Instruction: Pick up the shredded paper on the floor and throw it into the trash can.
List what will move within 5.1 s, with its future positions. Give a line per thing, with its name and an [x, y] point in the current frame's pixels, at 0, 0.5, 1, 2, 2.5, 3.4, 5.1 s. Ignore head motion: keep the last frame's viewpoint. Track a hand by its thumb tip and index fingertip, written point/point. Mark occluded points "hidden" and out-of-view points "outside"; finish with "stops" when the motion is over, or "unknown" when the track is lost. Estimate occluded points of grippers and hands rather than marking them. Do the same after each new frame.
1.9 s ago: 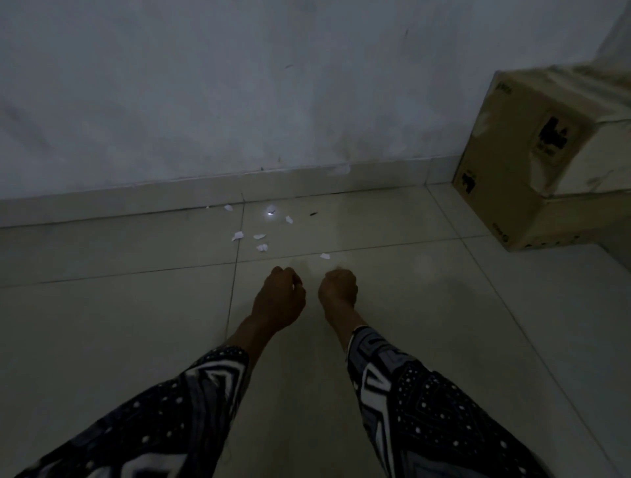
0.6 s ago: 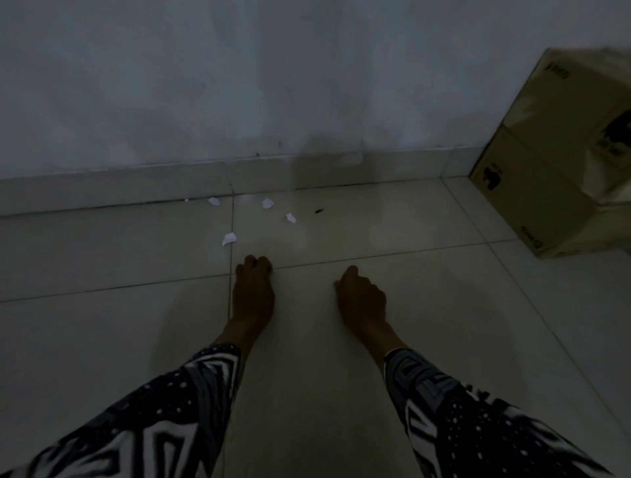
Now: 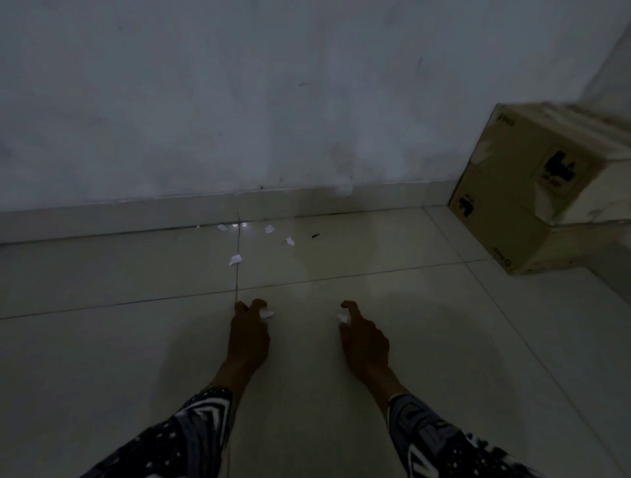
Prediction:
left hand: [259, 324]/[267, 309] [258, 321]/[261, 319] [319, 311]/[318, 327] [331, 292]/[329, 307] [284, 258]/[291, 275] [233, 242]/[231, 237] [266, 236]/[269, 226]
right hand: [344, 320]/[343, 303] [344, 317]/[354, 318] [346, 314]/[350, 320] [324, 300]/[305, 300] [308, 265]/[292, 280] [307, 262]/[306, 281] [303, 263]/[305, 280]

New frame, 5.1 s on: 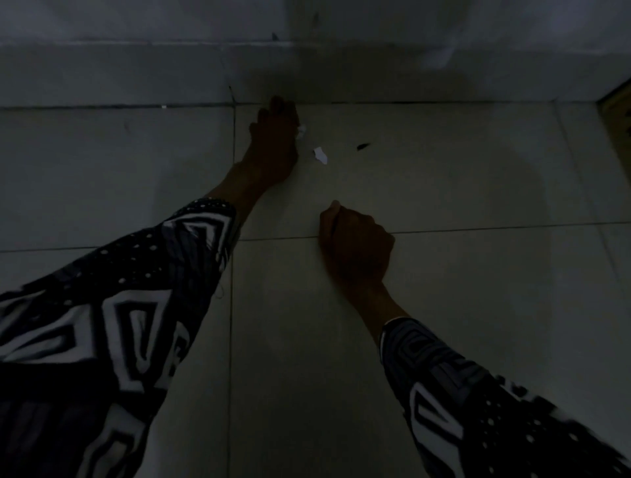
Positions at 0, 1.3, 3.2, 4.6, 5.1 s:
left hand: [281, 138]/[286, 118] [307, 167]/[306, 165] outside [298, 298]/[274, 232] [302, 276]/[307, 247]
right hand: [341, 206]/[342, 237] [343, 207]/[342, 239] outside [422, 301]/[420, 340] [407, 306]/[404, 343]

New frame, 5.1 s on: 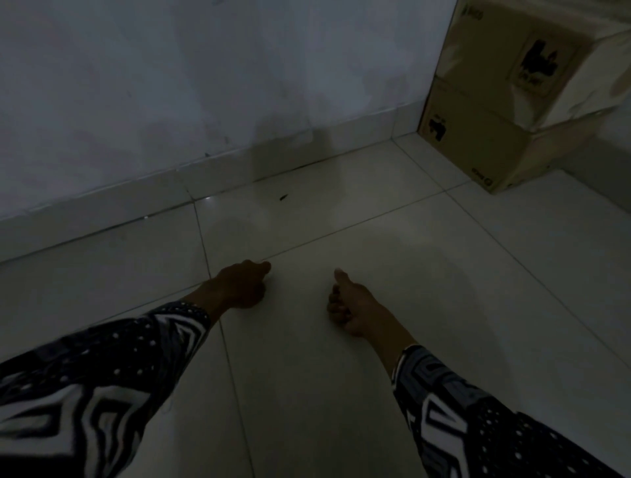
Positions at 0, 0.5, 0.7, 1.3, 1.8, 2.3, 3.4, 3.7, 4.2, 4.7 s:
left hand: [264, 282]/[264, 265] [334, 283]/[309, 294] [342, 263]/[335, 265] [591, 271]/[566, 268] outside unknown
right hand: [339, 273]/[341, 293] [342, 290]/[331, 304] [353, 266]/[347, 286] outside/[588, 270] outside unknown

